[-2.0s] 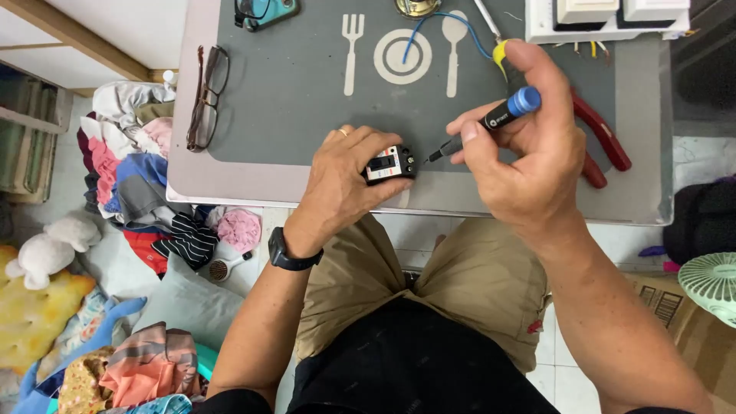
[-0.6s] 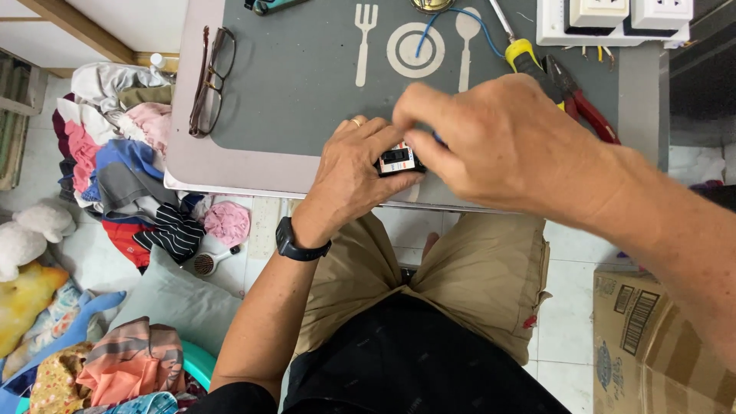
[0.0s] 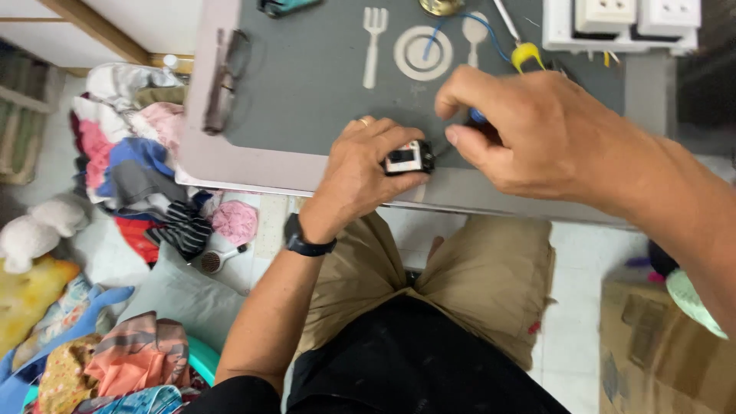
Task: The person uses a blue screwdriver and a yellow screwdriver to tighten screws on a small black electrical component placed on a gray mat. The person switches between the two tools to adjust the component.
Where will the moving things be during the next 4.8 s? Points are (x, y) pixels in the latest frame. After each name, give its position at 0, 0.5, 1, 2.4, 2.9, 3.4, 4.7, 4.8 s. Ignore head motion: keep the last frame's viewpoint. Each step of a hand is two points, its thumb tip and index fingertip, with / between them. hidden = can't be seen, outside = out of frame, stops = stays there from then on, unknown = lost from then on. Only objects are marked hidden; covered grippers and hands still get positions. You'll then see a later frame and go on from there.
blue and black precision screwdriver: (469, 124) (479, 94) (461, 122) (450, 124) (458, 127) hidden hidden hidden
small black electrical component: (408, 158) (410, 129) (413, 159) (411, 156) (411, 153) (408, 154) (403, 160) (403, 160)
left hand: (428, 176)/(422, 138) (423, 151)/(423, 106) (424, 182)/(426, 139) (430, 168)/(424, 135) (431, 168)/(422, 134) (428, 171)/(428, 127) (424, 164)/(413, 150) (429, 167)/(412, 150)
right hand: (461, 136)/(454, 115) (464, 86)/(455, 82) (453, 133)/(434, 111) (421, 133)/(454, 114) (463, 119)/(434, 106) (440, 132)/(420, 131) (431, 134)/(419, 142) (426, 154)/(429, 151)

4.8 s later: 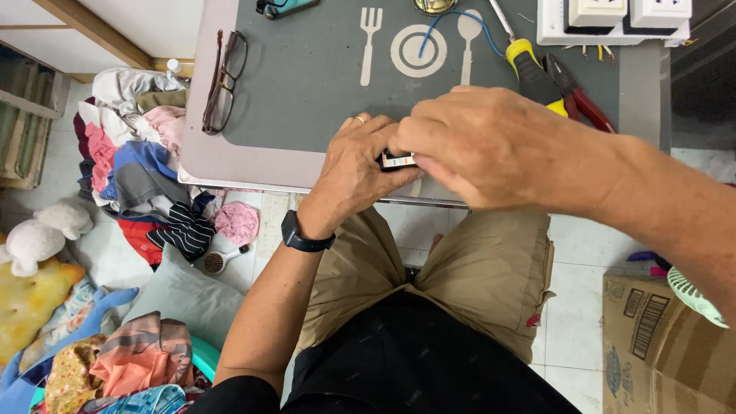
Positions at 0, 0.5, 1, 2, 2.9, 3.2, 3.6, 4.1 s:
blue and black precision screwdriver: hidden (472, 109) (461, 111) (488, 129) (440, 95) (444, 98) (436, 105) (439, 105)
left hand: (423, 166)/(406, 149) (425, 170)/(416, 136) stops
right hand: (418, 153)/(420, 150) (470, 94)/(483, 92) (430, 112)/(471, 102) (478, 108)/(471, 122) (432, 95)/(414, 71) (435, 94)/(419, 86) (431, 102)/(410, 85) (444, 109)/(406, 87)

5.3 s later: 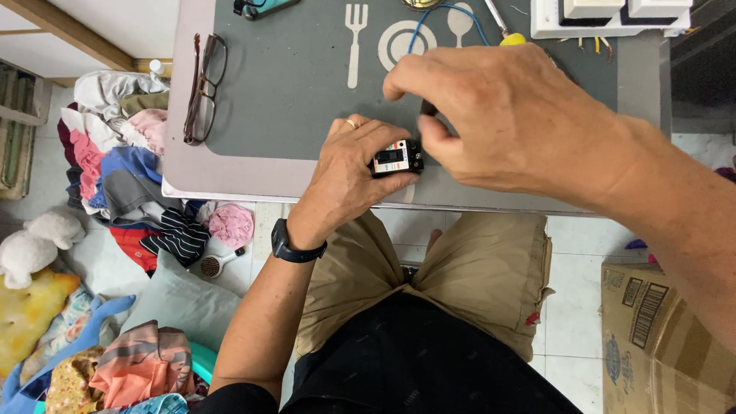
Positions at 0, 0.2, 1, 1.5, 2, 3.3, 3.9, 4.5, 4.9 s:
blue and black precision screwdriver: (428, 110) (428, 116) (436, 104) (436, 106) (437, 109) (441, 107) (431, 124) (437, 123) (436, 115)
right hand: (437, 116)/(402, 92) (436, 114)/(385, 105) (433, 103)/(391, 80) (408, 99)/(408, 96) (440, 109)/(397, 101) (418, 135)/(446, 84) (399, 144)/(479, 116) (415, 136)/(485, 117) (415, 139)/(460, 93)

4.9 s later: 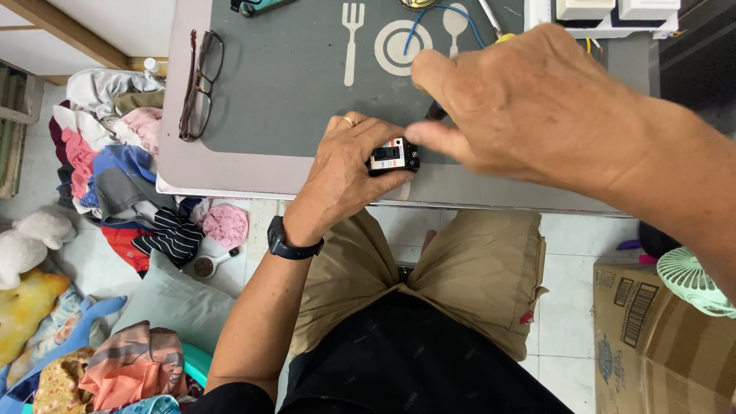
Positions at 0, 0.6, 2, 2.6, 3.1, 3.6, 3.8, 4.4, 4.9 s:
blue and black precision screwdriver: (436, 112) (436, 108) (436, 115) (437, 114) (435, 117) (426, 124) (429, 122) (440, 114) (456, 116)
right hand: (414, 136)/(459, 90) (405, 125)/(472, 96) (427, 127)/(465, 96) (430, 126)/(462, 94) (422, 141)/(446, 94) (424, 139)/(445, 109) (422, 144)/(448, 103) (430, 123)/(455, 96) (447, 118)/(472, 106)

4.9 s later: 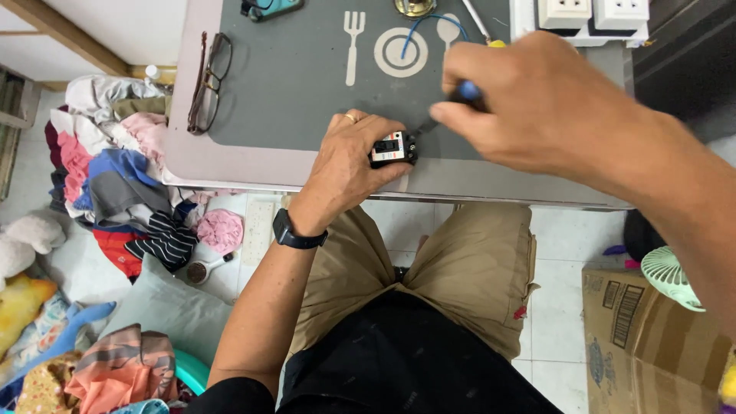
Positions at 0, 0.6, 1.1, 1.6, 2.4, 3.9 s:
blue and black precision screwdriver: (451, 105) (454, 125) (445, 117) (429, 119) (435, 136) (445, 105)
left hand: (407, 169)/(404, 133) (410, 168)/(404, 132) (410, 168)/(403, 135) (409, 167)/(405, 138) (405, 146)/(404, 135) (416, 163)/(408, 139)
right hand: (442, 107)/(465, 96) (447, 135)/(462, 114) (435, 132)/(463, 103) (402, 129)/(435, 113) (390, 148)/(370, 152) (462, 74)/(420, 86)

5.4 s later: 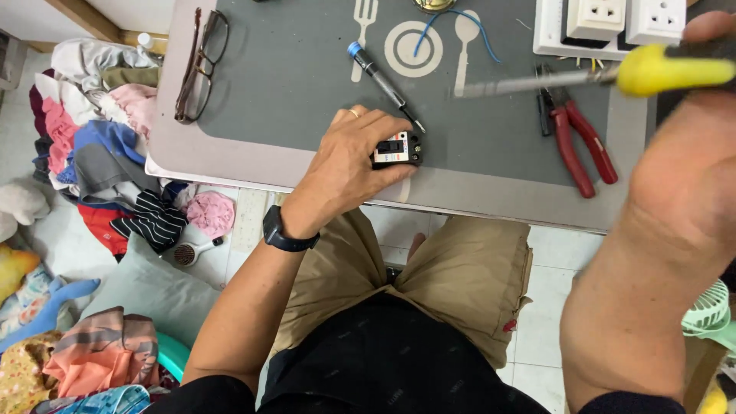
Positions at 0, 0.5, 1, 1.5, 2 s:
yellow and black screwdriver: (638, 72) (548, 122) (521, 123) (526, 124) (512, 133)
right hand: outside outside/(642, 60) (730, 84)/(592, 80) outside/(600, 84) (717, 53)/(614, 46)

